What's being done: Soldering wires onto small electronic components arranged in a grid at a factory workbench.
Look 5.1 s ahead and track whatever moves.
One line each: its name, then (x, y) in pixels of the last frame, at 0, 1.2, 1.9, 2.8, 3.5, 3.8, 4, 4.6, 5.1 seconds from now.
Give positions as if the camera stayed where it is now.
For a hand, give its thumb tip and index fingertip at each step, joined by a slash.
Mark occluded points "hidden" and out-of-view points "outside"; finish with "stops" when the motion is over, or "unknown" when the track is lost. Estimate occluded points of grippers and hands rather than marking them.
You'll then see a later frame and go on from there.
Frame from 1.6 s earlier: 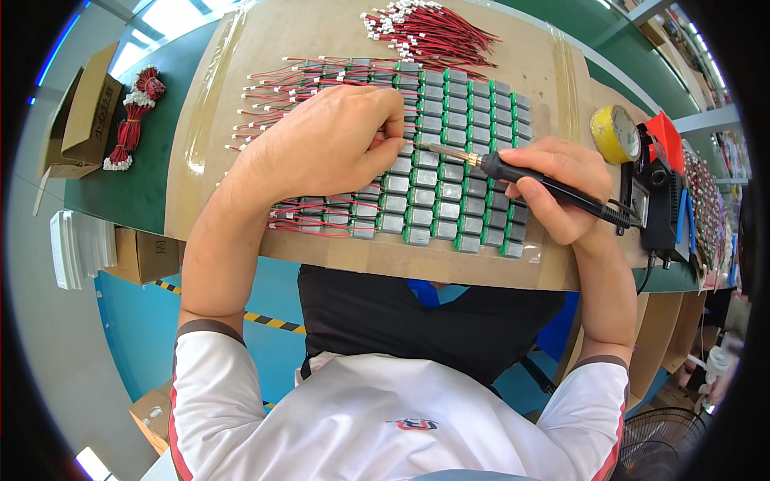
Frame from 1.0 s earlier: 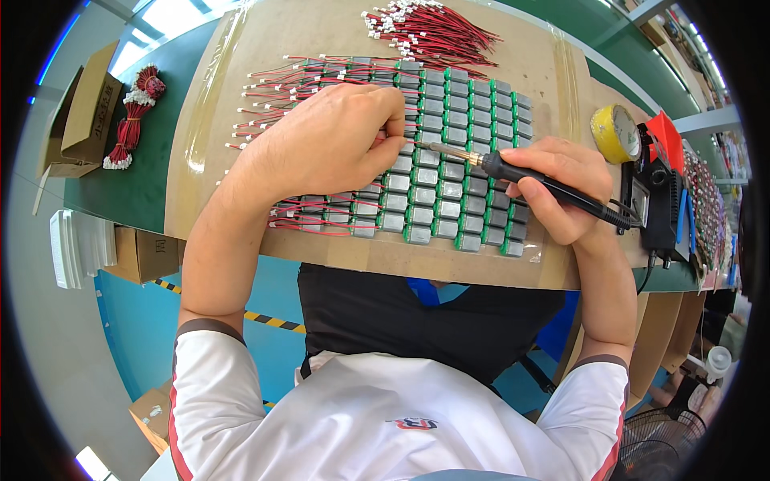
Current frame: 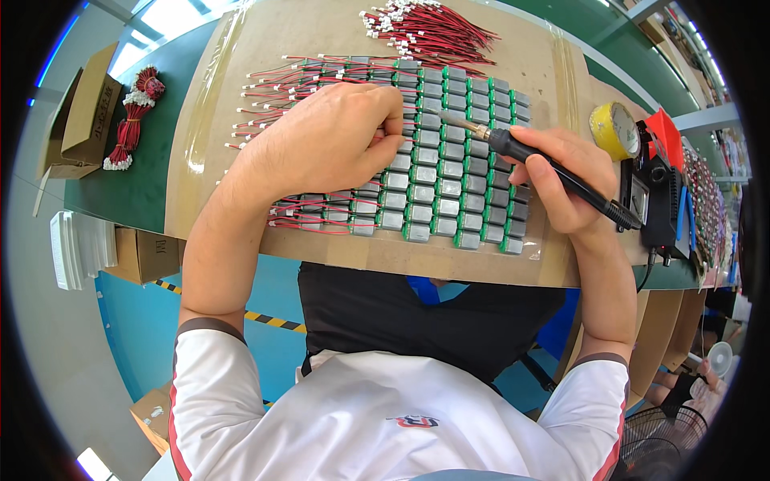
black soldering iron: (529, 155) (555, 140) (563, 132) (552, 128) (546, 130) (546, 128) (548, 126) (555, 130) (513, 144)
red and black wire with white connector: hidden hidden (380, 40) (460, 130) (462, 144) (455, 150) (455, 149) (464, 140) (458, 153)
left hand: (387, 138)/(379, 128) (380, 109)/(379, 95) (371, 36)/(364, 35) (398, 135)/(417, 116) (412, 148)/(435, 137) (414, 147)/(434, 139) (416, 146)/(437, 138) (416, 149)/(434, 133) (431, 158)/(435, 146)
right hand: (528, 158)/(514, 129) (550, 133)/(539, 104) (542, 126)/(547, 97) (506, 151)/(518, 113) (504, 155)/(514, 124) (502, 156)/(512, 122) (501, 158)/(517, 115) (511, 153)/(523, 124) (475, 170)/(482, 152)

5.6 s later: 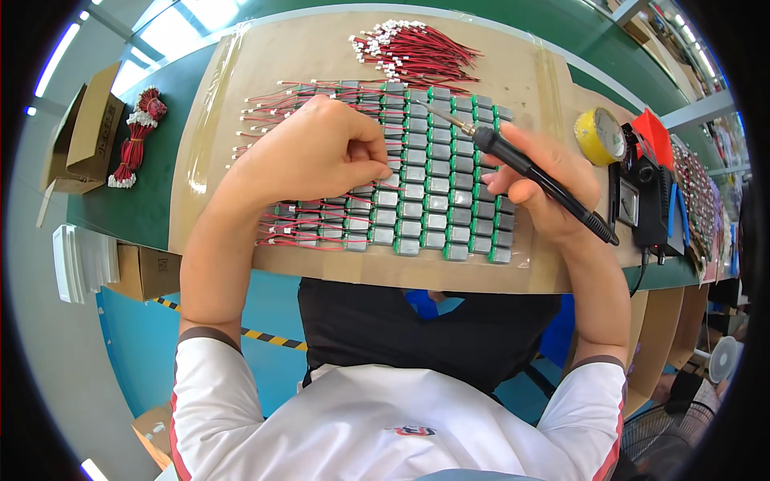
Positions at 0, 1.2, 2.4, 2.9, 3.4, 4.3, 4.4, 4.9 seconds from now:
black soldering iron: (519, 161) (507, 196) stops
red and black wire with white connector: (392, 172) (391, 161) (391, 159) (390, 159) (392, 160) (377, 165) (375, 167) (390, 177)
right hand: (502, 192)/(504, 126) (500, 200)/(487, 172) (501, 198)/(488, 171) (504, 197)/(489, 171) (504, 198)/(490, 171) (505, 199)/(491, 171) (505, 200)/(491, 172) (506, 205)/(490, 177)

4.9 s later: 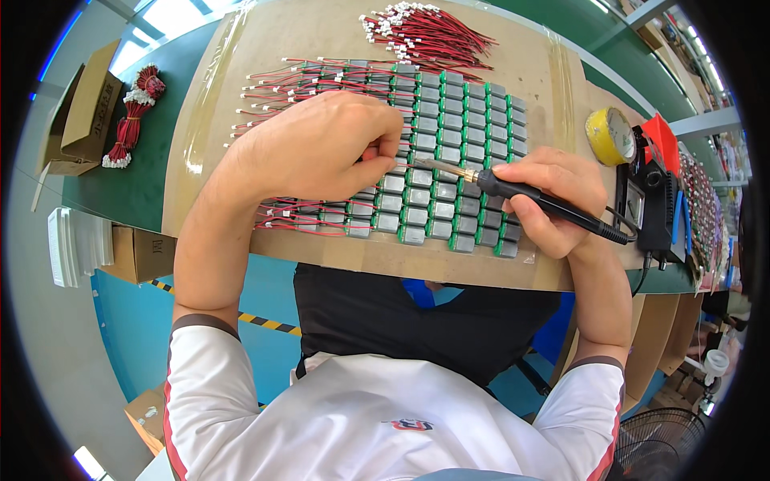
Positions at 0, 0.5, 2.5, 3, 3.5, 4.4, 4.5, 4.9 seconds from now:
black soldering iron: (519, 191) (517, 192) (522, 197) (523, 194) (530, 157) (546, 144) (551, 143) (567, 127)
left hand: (380, 164)/(372, 150) (378, 163)/(369, 147) (379, 162)/(369, 147) (379, 162)/(370, 147) (381, 161)/(368, 148) (384, 167)/(378, 146) (384, 152)/(381, 133) (378, 55)/(374, 49)
right hand: (516, 197)/(503, 168) (514, 200)/(500, 171) (521, 204)/(506, 174) (520, 200)/(506, 170) (517, 160)/(511, 125) (522, 139)/(519, 107) (524, 138)/(523, 106) (536, 119)/(542, 94)

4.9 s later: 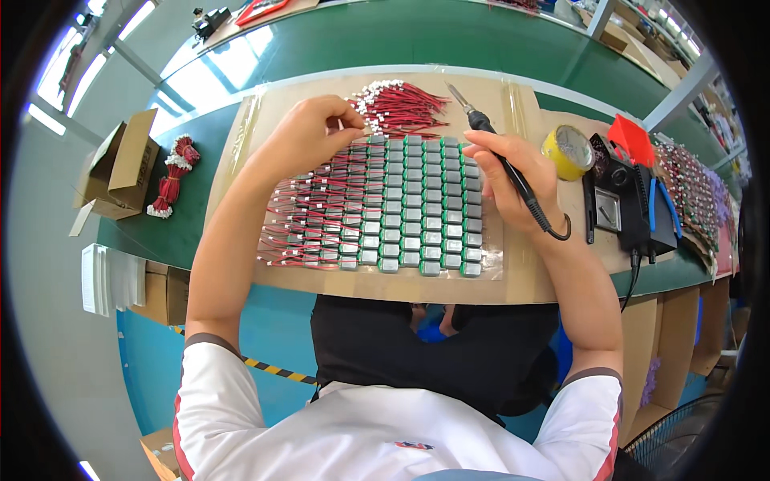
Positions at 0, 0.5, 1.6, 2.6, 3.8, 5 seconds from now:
black soldering iron: (499, 155) (505, 152) (491, 164) (474, 186) (468, 224) (467, 225)
red and black wire with white connector: hidden (386, 118) (414, 177) (376, 211) stops
left hand: (357, 131)/(355, 126) (381, 121)/(377, 116) (381, 186)/(373, 185) (367, 210)/(363, 208) (369, 217)/(361, 211) (370, 217)/(360, 211)
right hand: (473, 157)/(471, 135) (478, 151)/(476, 131) (454, 182)/(456, 152) (463, 212)/(454, 153) (467, 229)/(451, 211) (467, 229)/(450, 212)

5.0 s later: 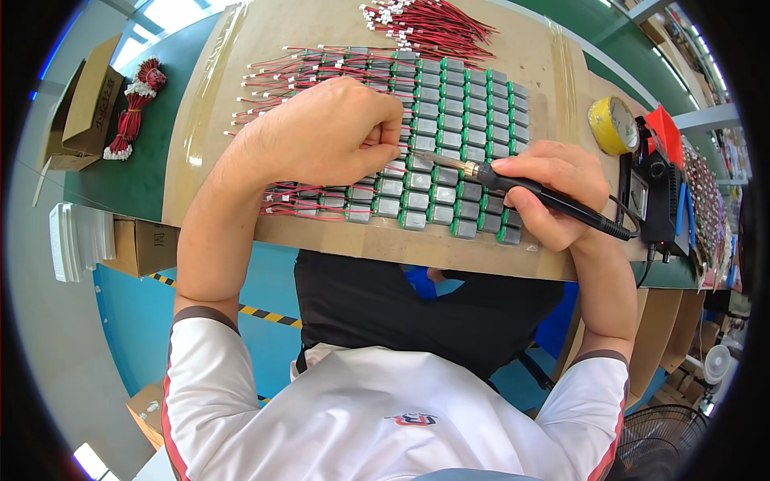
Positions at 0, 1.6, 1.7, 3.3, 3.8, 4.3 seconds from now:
red and black wire with white connector: (402, 148) (397, 146) (397, 147) (399, 163) stops

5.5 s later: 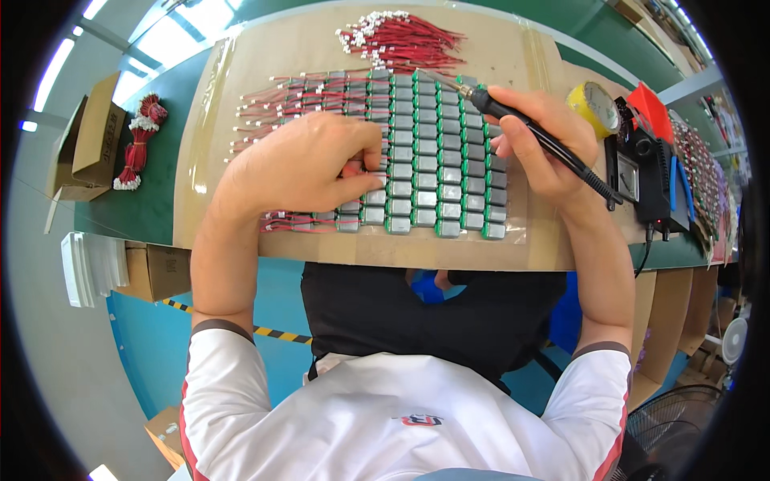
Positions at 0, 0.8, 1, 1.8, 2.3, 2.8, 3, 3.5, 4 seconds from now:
black soldering iron: (525, 124) (547, 106) (549, 108) (549, 95) (516, 134) (532, 128) (540, 162) (508, 198) (496, 200)
red and black wire with white connector: hidden hidden (384, 56) (453, 85) (457, 140) (381, 149) (364, 156) (364, 176) (362, 181)
left hand: (370, 185)/(358, 165) (383, 57)/(384, 50) (376, 58)/(372, 54) (425, 101)/(412, 99) (452, 161)/(448, 141) (377, 161)/(373, 146) (362, 164)/(356, 158) (360, 180)/(356, 177) (361, 182)/(356, 179)
right hand: (501, 120)/(494, 93) (516, 93)/(515, 64) (518, 89)/(515, 61) (507, 91)/(504, 54) (471, 148)/(471, 126) (501, 138)/(484, 85) (517, 165)/(501, 121) (494, 203)/(484, 178) (482, 210)/(475, 183)

